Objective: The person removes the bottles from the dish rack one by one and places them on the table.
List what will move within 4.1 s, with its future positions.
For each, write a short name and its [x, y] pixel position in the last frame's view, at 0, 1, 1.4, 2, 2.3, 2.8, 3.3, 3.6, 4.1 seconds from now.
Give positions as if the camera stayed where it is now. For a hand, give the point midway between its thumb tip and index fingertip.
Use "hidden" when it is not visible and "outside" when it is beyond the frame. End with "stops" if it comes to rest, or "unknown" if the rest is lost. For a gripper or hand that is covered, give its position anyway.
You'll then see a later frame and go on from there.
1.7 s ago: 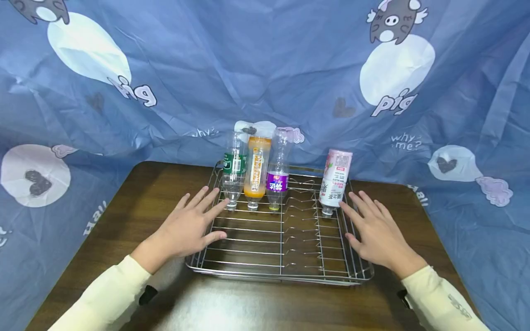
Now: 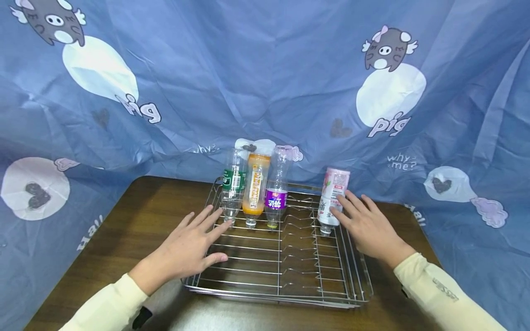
right hand: [336, 215] [331, 210] [329, 209] [328, 207] [328, 205] [327, 205] [325, 202] stops

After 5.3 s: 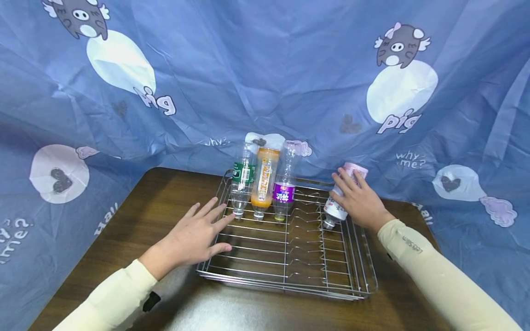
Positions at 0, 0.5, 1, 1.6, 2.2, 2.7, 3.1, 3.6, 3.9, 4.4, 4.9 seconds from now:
left hand: [233, 227] [234, 228] [235, 228] [232, 222] [227, 217] [225, 215] [220, 214] stops

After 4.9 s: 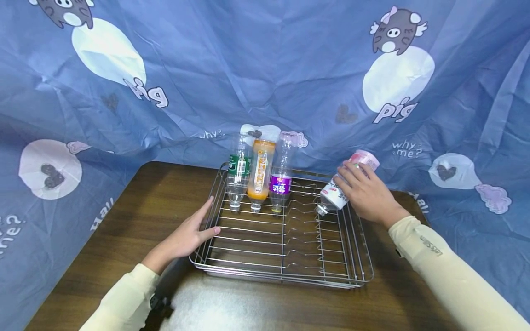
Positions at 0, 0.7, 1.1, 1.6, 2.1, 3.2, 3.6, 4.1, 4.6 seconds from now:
pink and white peach tea bottle: [347, 181] [346, 184] [345, 185] [342, 186] [337, 188] [330, 185] stops
right hand: [336, 184] [334, 186] [333, 187] [331, 189] [330, 188] [326, 187] [327, 185] stops

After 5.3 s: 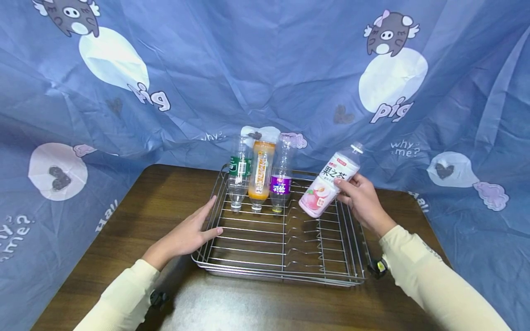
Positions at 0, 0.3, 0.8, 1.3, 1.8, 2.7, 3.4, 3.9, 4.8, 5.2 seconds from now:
pink and white peach tea bottle: [330, 181] [328, 182] [325, 186] [321, 188] [318, 190] [311, 194] [304, 199] [301, 200] [296, 203] [296, 203]
left hand: [219, 209] [220, 208] [223, 206] [230, 204] [238, 202] [249, 203] [256, 203] [260, 198] [271, 198] unknown
right hand: [329, 175] [327, 176] [325, 179] [321, 181] [319, 183] [313, 187] [307, 191] [303, 192] [298, 196] [298, 196]

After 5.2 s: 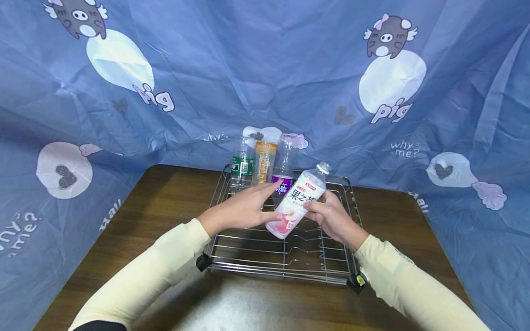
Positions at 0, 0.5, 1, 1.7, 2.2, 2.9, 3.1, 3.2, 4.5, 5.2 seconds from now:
pink and white peach tea bottle: [297, 202] [296, 203] [295, 203] [295, 204] [293, 206] [286, 210] [283, 209] [281, 208] [263, 187] [247, 179]
right hand: [299, 195] [297, 196] [296, 196] [297, 197] [295, 199] [291, 208] [293, 207] [294, 206] [303, 216] [313, 218]

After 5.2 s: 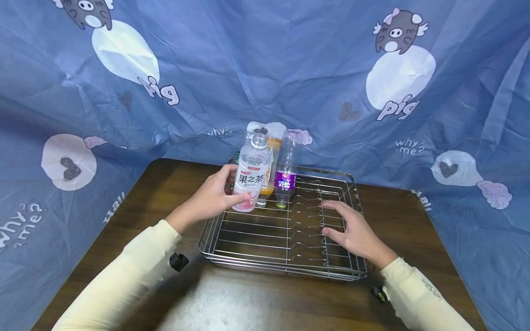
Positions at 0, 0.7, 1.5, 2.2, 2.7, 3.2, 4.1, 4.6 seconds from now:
pink and white peach tea bottle: [252, 175] [240, 169] [215, 156] [195, 154] [194, 160] [197, 168] [195, 176] [196, 179]
left hand: [245, 182] [236, 175] [215, 165] [198, 163] [196, 168] [197, 174] [196, 181] [197, 184]
right hand: [317, 214] [325, 215] [333, 214] [340, 215] [342, 217] stops

